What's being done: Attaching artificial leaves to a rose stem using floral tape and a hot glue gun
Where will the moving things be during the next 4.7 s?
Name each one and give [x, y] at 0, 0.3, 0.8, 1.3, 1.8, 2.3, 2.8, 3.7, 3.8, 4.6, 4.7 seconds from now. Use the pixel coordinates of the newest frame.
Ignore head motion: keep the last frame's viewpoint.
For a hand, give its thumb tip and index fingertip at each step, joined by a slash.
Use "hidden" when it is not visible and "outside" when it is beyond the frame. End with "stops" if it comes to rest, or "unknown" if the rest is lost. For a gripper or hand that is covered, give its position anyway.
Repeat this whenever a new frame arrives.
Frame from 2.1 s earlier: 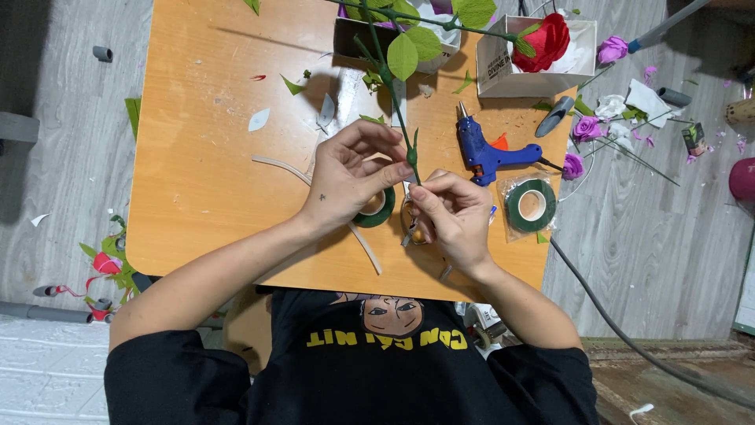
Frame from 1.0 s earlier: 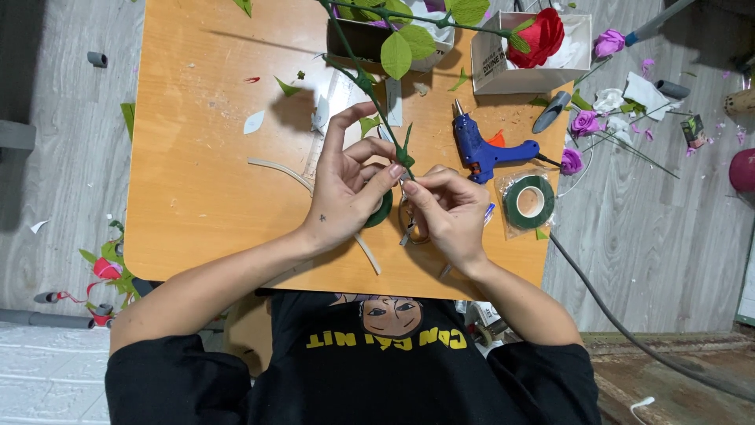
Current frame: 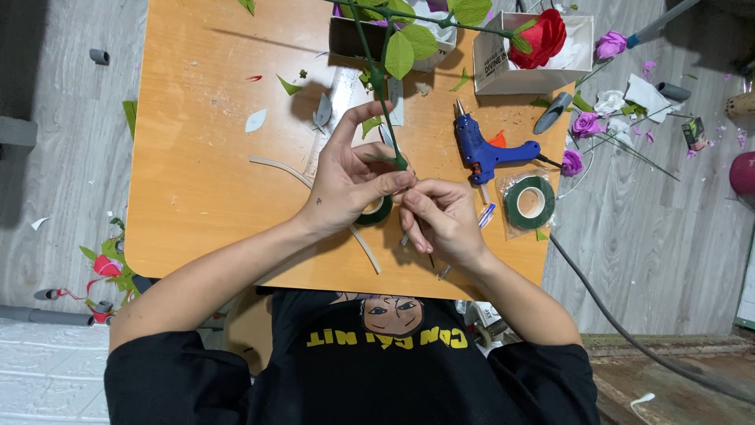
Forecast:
purple artificial rose with green stem: [400, 162] [400, 163] [397, 158] [392, 153] [390, 149] [359, 122] stops
left hand: [409, 177]/[386, 105] [407, 176]/[381, 120] [409, 172]/[380, 117] [406, 170]/[369, 115] [404, 166]/[374, 115] [378, 134]/[337, 91] [381, 138]/[340, 82] [380, 138]/[342, 74] [377, 133]/[338, 74] [381, 136]/[345, 80] [380, 135]/[343, 79]
right hand: [407, 191]/[398, 203] [407, 191]/[391, 202] [400, 195]/[389, 197] [395, 191]/[386, 196] [402, 186]/[383, 201] [402, 174]/[401, 170] [402, 180]/[388, 185] [394, 185]/[386, 192] [381, 192]/[396, 186] [380, 197]/[388, 178] [382, 192]/[389, 194]

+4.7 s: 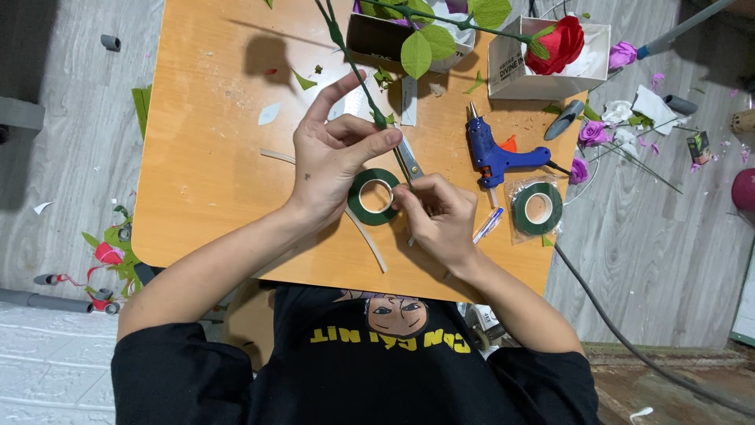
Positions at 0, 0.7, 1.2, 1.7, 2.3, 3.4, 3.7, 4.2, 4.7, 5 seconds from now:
purple artificial rose with green stem: [380, 119] [392, 126] [396, 127] [402, 139] [431, 179] [399, 174] [404, 179] [413, 173] stops
left hand: [398, 135]/[362, 77] [396, 135]/[394, 124] [389, 123]/[401, 120] [401, 140]/[417, 127] [430, 181]/[436, 177] [405, 171]/[413, 164] [408, 177]/[416, 169] [412, 171]/[422, 167] [407, 171]/[416, 170] [405, 169]/[416, 169]
right hand: [395, 191]/[401, 194] [383, 197]/[378, 204] [389, 197]/[384, 202] [375, 230]/[369, 231] [493, 173]/[484, 126] [442, 183]/[451, 155] [421, 184]/[431, 169] [430, 171]/[432, 169] [421, 176]/[423, 172] [427, 173]/[426, 171]

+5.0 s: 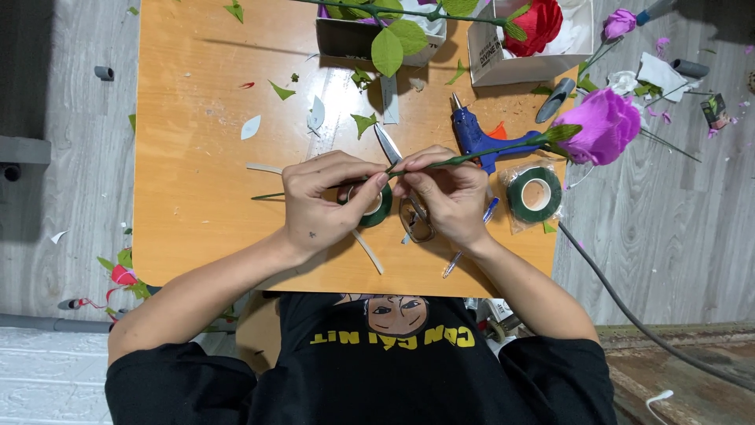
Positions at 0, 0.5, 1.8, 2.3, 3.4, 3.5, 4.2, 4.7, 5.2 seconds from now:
purple artificial rose with green stem: [387, 174] [389, 171] [311, 90] [306, 84] [261, 109] [251, 114] [276, 127] stops
small translucent scrap of dried glue: [418, 84] [418, 84] [418, 84] [418, 84] [418, 84] [418, 84] [418, 84] [412, 109] [406, 139]
left hand: [380, 171]/[389, 170] [391, 175]/[391, 161] [306, 96]/[287, 77] [298, 98]/[296, 77] [249, 128]/[258, 100] [239, 134]/[250, 109] [347, 174]/[354, 160] [404, 98]/[421, 79] [418, 143]/[418, 143]
right hand: [404, 172]/[403, 170] [412, 165]/[410, 160] [395, 165]/[399, 166] [396, 167]/[400, 167] [395, 169]/[398, 168] [395, 169]/[398, 167] [390, 180]/[400, 187] [375, 232]/[409, 236] [415, 188]/[439, 215]

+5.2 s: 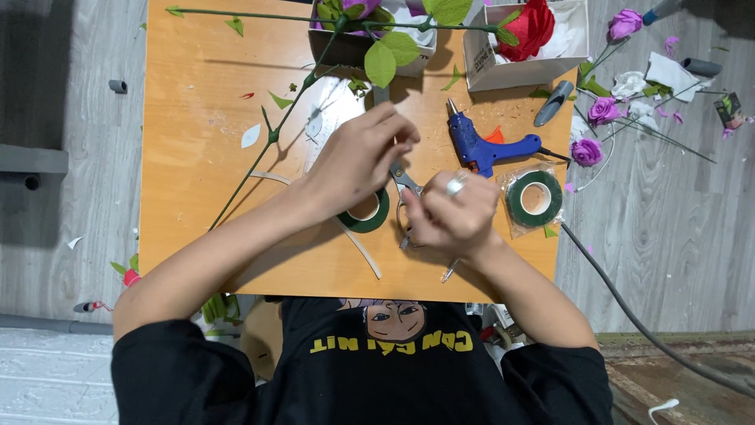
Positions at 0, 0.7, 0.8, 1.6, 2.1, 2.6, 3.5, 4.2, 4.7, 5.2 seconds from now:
small translucent scrap of dried glue: [398, 144] [377, 182] [377, 186] [380, 195] [378, 207] [376, 207] [376, 204] [379, 197] [375, 218] hidden
left hand: [411, 148]/[411, 148] [379, 185]/[382, 178] [378, 186]/[382, 184] [378, 194]/[381, 192] [374, 204]/[374, 204] [372, 205]/[372, 205] [380, 209]/[378, 209] [382, 197]/[384, 195] [377, 217]/[387, 223] [382, 212]/[384, 231]
right hand: [408, 192]/[433, 219] [384, 184]/[381, 182] [383, 188]/[381, 185] [397, 194]/[392, 194] [398, 203]/[393, 207] [397, 206]/[393, 208] [379, 211]/[382, 199] [387, 189]/[390, 195] [388, 214]/[387, 223] [433, 171]/[433, 174]

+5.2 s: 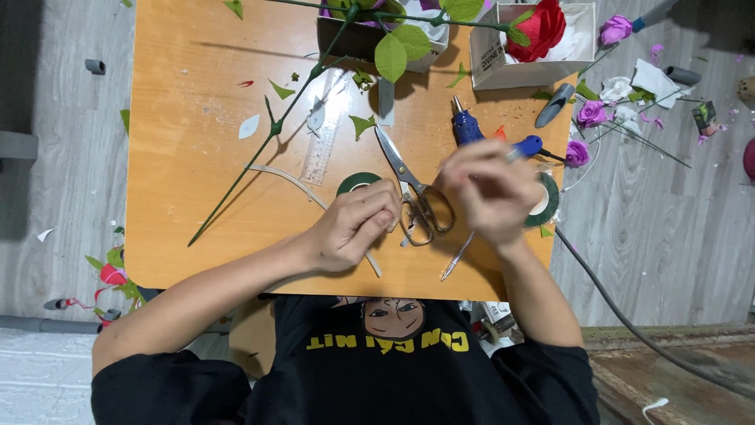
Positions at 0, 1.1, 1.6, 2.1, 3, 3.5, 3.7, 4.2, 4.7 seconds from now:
small translucent scrap of dried glue: hidden [393, 176] [396, 178] [396, 180] [397, 184] [398, 182] [407, 191] stops
left hand: [392, 212]/[392, 231] [390, 180]/[396, 168] [394, 183]/[397, 173] [388, 178]/[392, 171] [393, 182]/[396, 178] [395, 184]/[398, 178] [405, 196]/[406, 188] stops
right hand: [447, 172]/[445, 175] [416, 181]/[419, 179] [403, 178]/[398, 184] [401, 182]/[403, 177] [395, 186]/[398, 184] [452, 137]/[451, 137] [480, 95]/[481, 103] [478, 91]/[475, 99] [485, 84]/[473, 98]

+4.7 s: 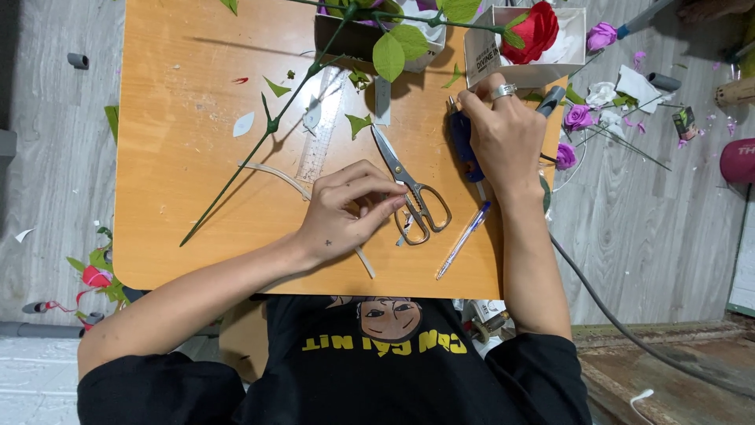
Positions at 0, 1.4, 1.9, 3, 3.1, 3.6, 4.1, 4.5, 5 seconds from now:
small translucent scrap of dried glue: [406, 195] [407, 196] [407, 195] [399, 191] [399, 190] [392, 182] [390, 180] [392, 179] [394, 188]
left hand: [405, 201]/[407, 193] [404, 201]/[408, 193] [403, 202]/[407, 192] [397, 197]/[402, 185] [397, 197]/[402, 181] [386, 183]/[384, 149] [382, 180]/[397, 156] [384, 180]/[394, 170] [393, 187]/[389, 187]
right hand: [482, 87]/[470, 101] [477, 90]/[468, 107] [469, 93]/[464, 104] [486, 116]/[475, 115] [484, 126]/[485, 124] [415, 170]/[408, 168] [399, 180]/[394, 178] [399, 176]/[401, 177] [392, 182]/[393, 182]

